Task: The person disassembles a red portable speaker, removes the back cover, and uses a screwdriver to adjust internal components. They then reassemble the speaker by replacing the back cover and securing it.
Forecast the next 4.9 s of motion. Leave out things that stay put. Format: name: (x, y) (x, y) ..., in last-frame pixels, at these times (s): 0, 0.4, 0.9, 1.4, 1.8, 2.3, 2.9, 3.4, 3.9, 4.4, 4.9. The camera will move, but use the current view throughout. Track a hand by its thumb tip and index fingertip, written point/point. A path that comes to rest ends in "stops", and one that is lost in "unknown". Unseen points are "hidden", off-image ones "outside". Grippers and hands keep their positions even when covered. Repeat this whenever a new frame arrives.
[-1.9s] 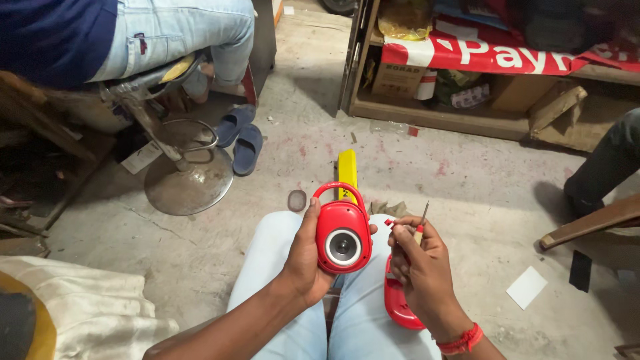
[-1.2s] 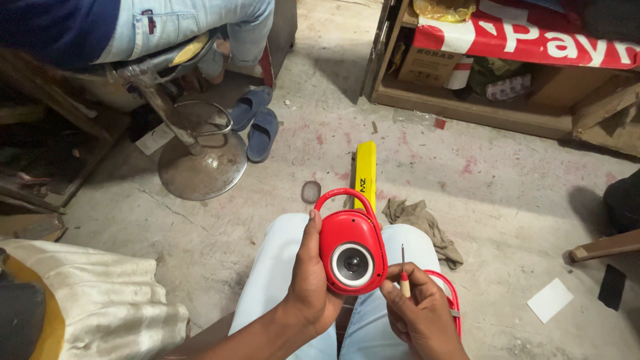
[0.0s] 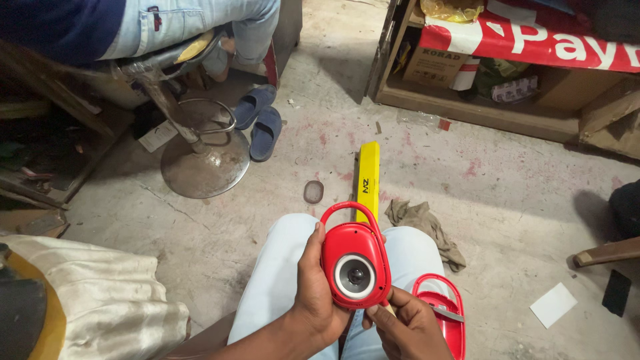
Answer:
red speaker body with loop handle: (355, 261) (337, 242) (377, 305) (377, 309) (386, 301) (382, 333) (345, 277) (349, 276) (343, 265) (362, 280) (379, 299)
small red and cream screwdriver: (389, 310) (405, 316) (420, 303) (419, 314) (420, 295) (443, 298) (404, 312) (402, 316) (412, 299) (461, 282) (462, 280)
left hand: (316, 222)/(378, 237) (301, 210)/(348, 215) (363, 249)/(414, 272) (365, 254)/(415, 280) (367, 256)/(392, 278) (370, 261)/(418, 297) (300, 226)/(366, 240) (296, 227)/(366, 241) (288, 219)/(358, 225) (317, 229)/(383, 247) (361, 238)/(413, 274)
right hand: (371, 308)/(365, 309) (376, 311)/(375, 310) outside/(415, 247) (375, 350)/(414, 247) (363, 342)/(417, 241) (388, 312)/(423, 253) (368, 320)/(378, 306) (363, 325)/(371, 298) (380, 306)/(384, 294) (435, 279)/(443, 269) (441, 281)/(439, 266)

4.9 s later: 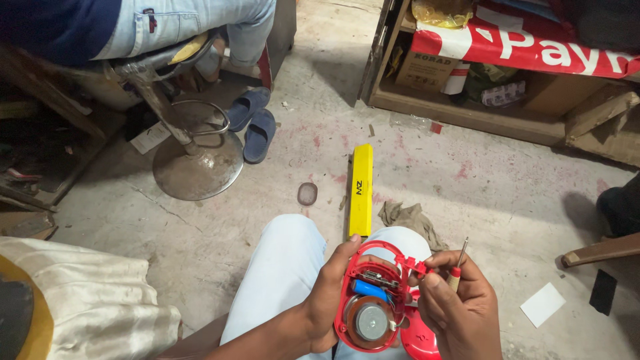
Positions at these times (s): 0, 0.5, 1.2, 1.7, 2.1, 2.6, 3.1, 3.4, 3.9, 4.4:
small red and cream screwdriver: (454, 279) (458, 282) (477, 288) (464, 273) (462, 282) (465, 284) (465, 283) (458, 283) (453, 286) (448, 293)
small red plastic button strip: (411, 265) (416, 267) (454, 276) (435, 257) (433, 265) (434, 266) (428, 269) (417, 269) (410, 273) (403, 279)
left hand: (355, 238)/(406, 274) (358, 241)/(398, 274) (361, 245)/(397, 272) (363, 253)/(399, 272) (381, 316)/(400, 282) (389, 310)/(402, 288) (389, 307)/(401, 287) (388, 301)/(399, 283) (362, 262)/(392, 275) (364, 265)/(403, 277)
right hand: (434, 280)/(432, 266) (430, 281)/(428, 262) (456, 283)/(470, 265) (446, 272)/(444, 254) (436, 277)/(439, 258) (437, 276)/(439, 265) (435, 280)/(443, 266) (426, 282)/(436, 268) (416, 284)/(426, 272) (412, 289)/(421, 271)

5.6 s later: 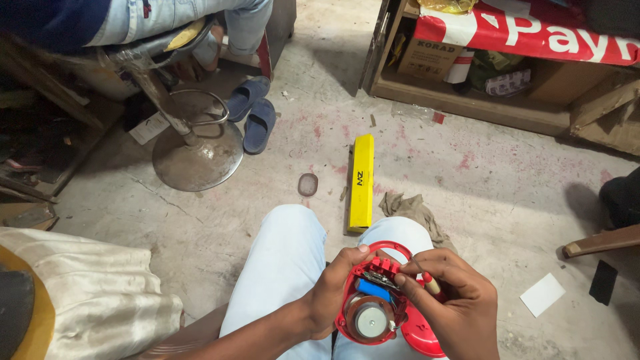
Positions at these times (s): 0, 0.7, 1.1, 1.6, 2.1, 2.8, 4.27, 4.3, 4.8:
red speaker body with loop handle: (374, 296) (375, 294) (372, 288) (365, 284) (370, 288) (372, 287) (380, 294) stops
small red and cream screwdriver: (431, 285) (449, 282) (467, 260) (464, 264) (468, 262) (449, 281) (456, 276) stops
small red plastic button strip: (385, 266) (388, 269) (381, 263) (368, 255) (374, 264) (375, 268) (380, 276) stops
left hand: (363, 246)/(398, 271) (368, 256)/(397, 273) (361, 252)/(394, 266) (342, 241)/(389, 259) (355, 270)/(394, 263) (380, 293)/(394, 269) (373, 300)/(405, 268) (373, 300)/(405, 268) (363, 271)/(405, 264)
right hand: (402, 281)/(404, 271) (422, 272)/(423, 265) (453, 249)/(439, 238) (478, 243)/(458, 225) (429, 278)/(443, 238) (403, 291)/(423, 259) (411, 279)/(427, 258) stops

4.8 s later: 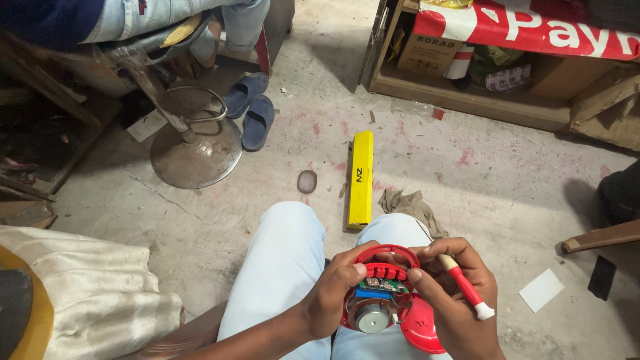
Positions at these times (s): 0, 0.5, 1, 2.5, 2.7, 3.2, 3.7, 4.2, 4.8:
small red and cream screwdriver: (455, 273) (452, 272) (452, 275) (454, 268) (463, 271) (448, 296) (439, 297) (436, 296) (435, 302)
small red plastic button strip: (384, 272) (380, 267) (378, 267) (387, 273) (384, 264) (382, 258) (377, 257) stops
left hand: (362, 268)/(404, 261) (360, 275)/(400, 254) (361, 292)/(398, 257) (366, 269)/(401, 266) (362, 251)/(396, 265) (361, 245)/(393, 256) (357, 251)/(388, 258) (357, 248)/(386, 259) (354, 254)/(385, 257)
right hand: (414, 274)/(426, 255) (410, 288)/(424, 252) (407, 287)/(424, 254) (419, 275)/(425, 248) (413, 288)/(438, 246) (384, 344)/(425, 265) (381, 326)/(419, 270) stops

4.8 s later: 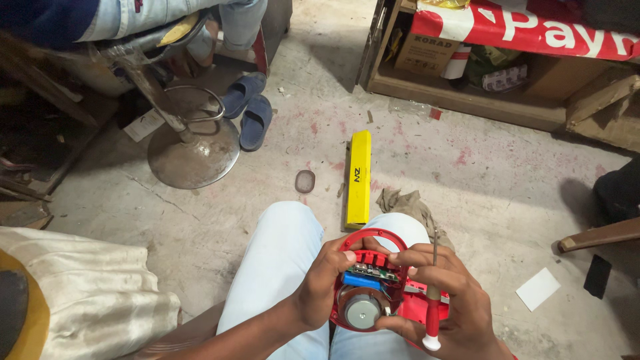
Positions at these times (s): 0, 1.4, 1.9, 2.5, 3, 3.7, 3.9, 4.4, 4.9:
red speaker body with loop handle: (367, 284) (361, 267) (363, 267) (366, 270) (367, 270) (355, 258) (355, 249) (366, 243) (367, 243)
small red and cream screwdriver: (433, 301) (401, 307) (404, 304) (404, 310) (402, 308) (416, 295) (410, 279) (413, 272) (411, 277)
small red plastic button strip: (372, 259) (360, 238) (362, 238) (368, 243) (368, 243) (350, 229) (352, 221) (363, 215) (364, 215)
left hand: (352, 254)/(383, 257) (333, 223)/(368, 236) (337, 225)/(370, 236) (344, 229)/(380, 242) (345, 230)/(379, 243) (323, 223)/(368, 230) (332, 220)/(368, 225) (343, 231)/(381, 235) (349, 242)/(385, 240)
right hand: (377, 327)/(415, 272) (363, 316)/(388, 282) (365, 316)/(391, 282) (370, 317)/(392, 285) (369, 315)/(389, 283) (369, 318)/(406, 264) (371, 296)/(405, 251) (375, 288)/(408, 248) (371, 290)/(411, 253)

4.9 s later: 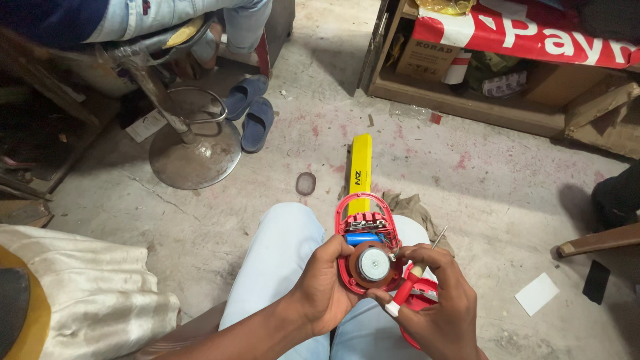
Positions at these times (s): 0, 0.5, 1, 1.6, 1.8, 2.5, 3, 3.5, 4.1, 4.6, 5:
small red and cream screwdriver: (412, 279) (414, 280) (413, 281) (411, 282) (444, 276) (501, 264) (494, 271) (416, 319) (416, 326) (465, 291) (405, 325)
left hand: (350, 243)/(386, 242) (353, 245)/(387, 242) (355, 248)/(385, 241) (354, 250)/(386, 241) (357, 247)/(384, 235) (373, 251)/(382, 224) (348, 228)/(388, 227) (342, 227)/(383, 225) (344, 232)/(384, 230) (325, 219)/(385, 224) (336, 229)/(383, 233)
right hand: (372, 292)/(412, 254) (372, 293)/(414, 254) (373, 293)/(410, 255) (376, 291)/(409, 257) (406, 281)/(431, 251) (510, 248)/(474, 238) (484, 252)/(469, 243) (378, 303)/(384, 300) (373, 306)/(383, 308) (411, 276)/(436, 274) (373, 304)/(378, 307)

